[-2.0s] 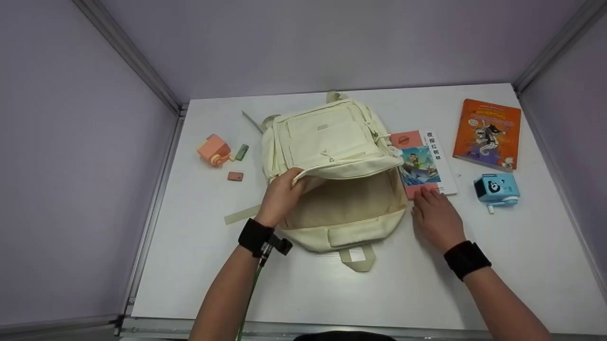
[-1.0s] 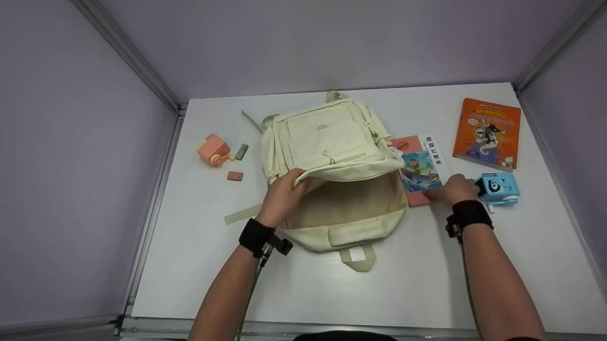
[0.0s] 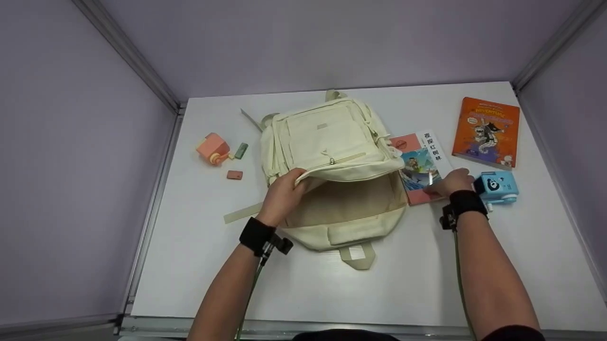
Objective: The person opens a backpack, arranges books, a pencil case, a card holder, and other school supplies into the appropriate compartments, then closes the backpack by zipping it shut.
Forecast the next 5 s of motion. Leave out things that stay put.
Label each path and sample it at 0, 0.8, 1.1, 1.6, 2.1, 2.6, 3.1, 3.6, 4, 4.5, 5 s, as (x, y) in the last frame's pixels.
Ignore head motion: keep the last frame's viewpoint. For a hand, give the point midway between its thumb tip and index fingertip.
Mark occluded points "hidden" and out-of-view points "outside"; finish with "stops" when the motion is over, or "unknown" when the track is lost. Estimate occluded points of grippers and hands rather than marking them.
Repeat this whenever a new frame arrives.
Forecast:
pink and white illustrated book: (419, 166) (428, 157) (441, 158) (440, 191) (379, 189) (356, 184) (344, 182) stops
left hand: (311, 177) (311, 174) (312, 170) (314, 167) (318, 167) stops
right hand: (443, 180) (452, 163) (465, 166) (470, 188) (406, 182) (377, 160) (361, 168) (357, 160) (356, 155) (394, 176) (445, 153)

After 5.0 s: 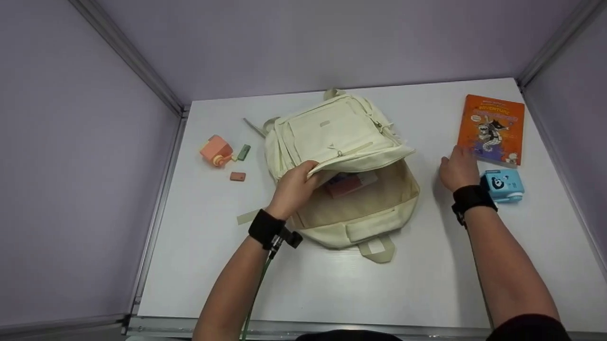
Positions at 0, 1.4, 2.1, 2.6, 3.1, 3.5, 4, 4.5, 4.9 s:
orange cartoon book: (491, 130) (458, 132) (441, 140) (439, 140) stops
right hand: (448, 151) (422, 157) (414, 168) (446, 158) (446, 158) (449, 159) (450, 158) (441, 157) (442, 157)

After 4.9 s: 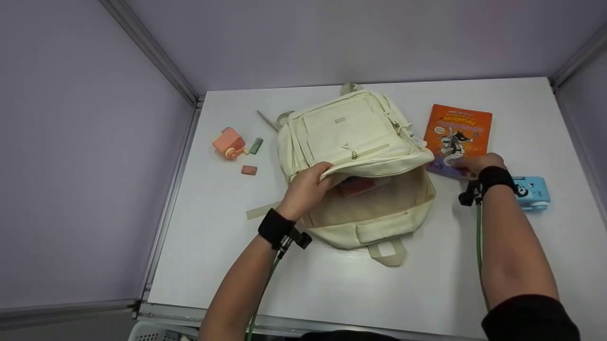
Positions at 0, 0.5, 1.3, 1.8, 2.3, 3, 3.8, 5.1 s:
orange cartoon book: (457, 140) (454, 131) (471, 139) (456, 166) (433, 192) (375, 186) (359, 178) hidden
left hand: (335, 171) (336, 171) (336, 170) (334, 162) (336, 159) (338, 164) (338, 165) (350, 196)
right hand: (463, 161) (471, 146) (488, 155) (477, 181) (458, 202) (397, 172) (383, 155) (427, 158)

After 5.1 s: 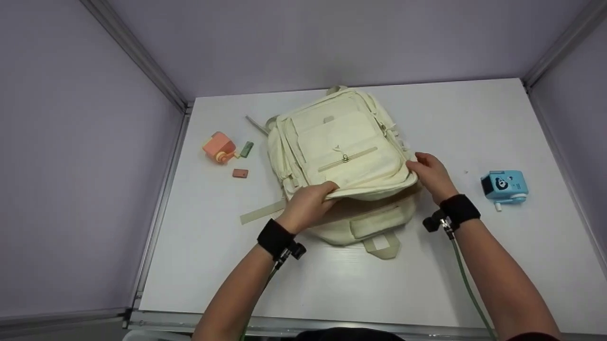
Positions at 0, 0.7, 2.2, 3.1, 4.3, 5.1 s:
left hand: (340, 194) (331, 215) (387, 201) (394, 205) stops
right hand: (412, 155) (407, 174) (397, 183) (407, 158) (411, 165) (413, 179)

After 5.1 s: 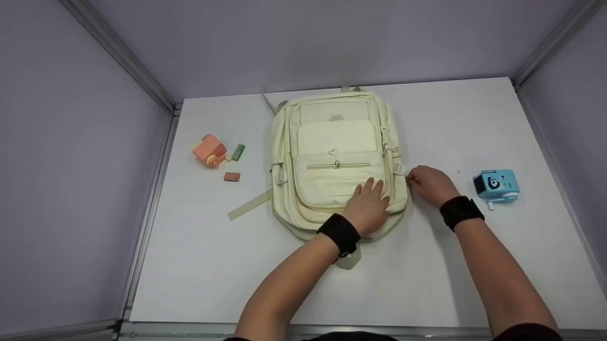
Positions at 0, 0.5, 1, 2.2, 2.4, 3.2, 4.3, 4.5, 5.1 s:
left hand: (387, 204) (387, 203) (387, 202) (386, 203) (387, 205) (365, 214) (360, 208) (359, 208) (361, 212)
right hand: (407, 180) (407, 180) (409, 186) (412, 210) (411, 210) (410, 205) (405, 217) (401, 219) (392, 221)

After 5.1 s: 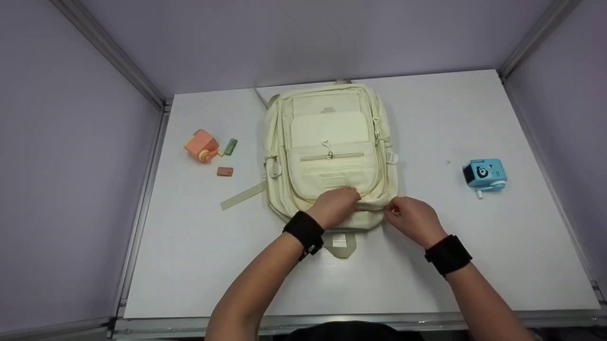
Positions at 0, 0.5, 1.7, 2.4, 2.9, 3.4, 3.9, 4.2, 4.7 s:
left hand: (355, 204) (339, 207) (332, 200) (332, 199) (336, 200) stops
right hand: (385, 212) (386, 212) (375, 216) (353, 216) (360, 211) (382, 203) (376, 207) (368, 209) (355, 211)

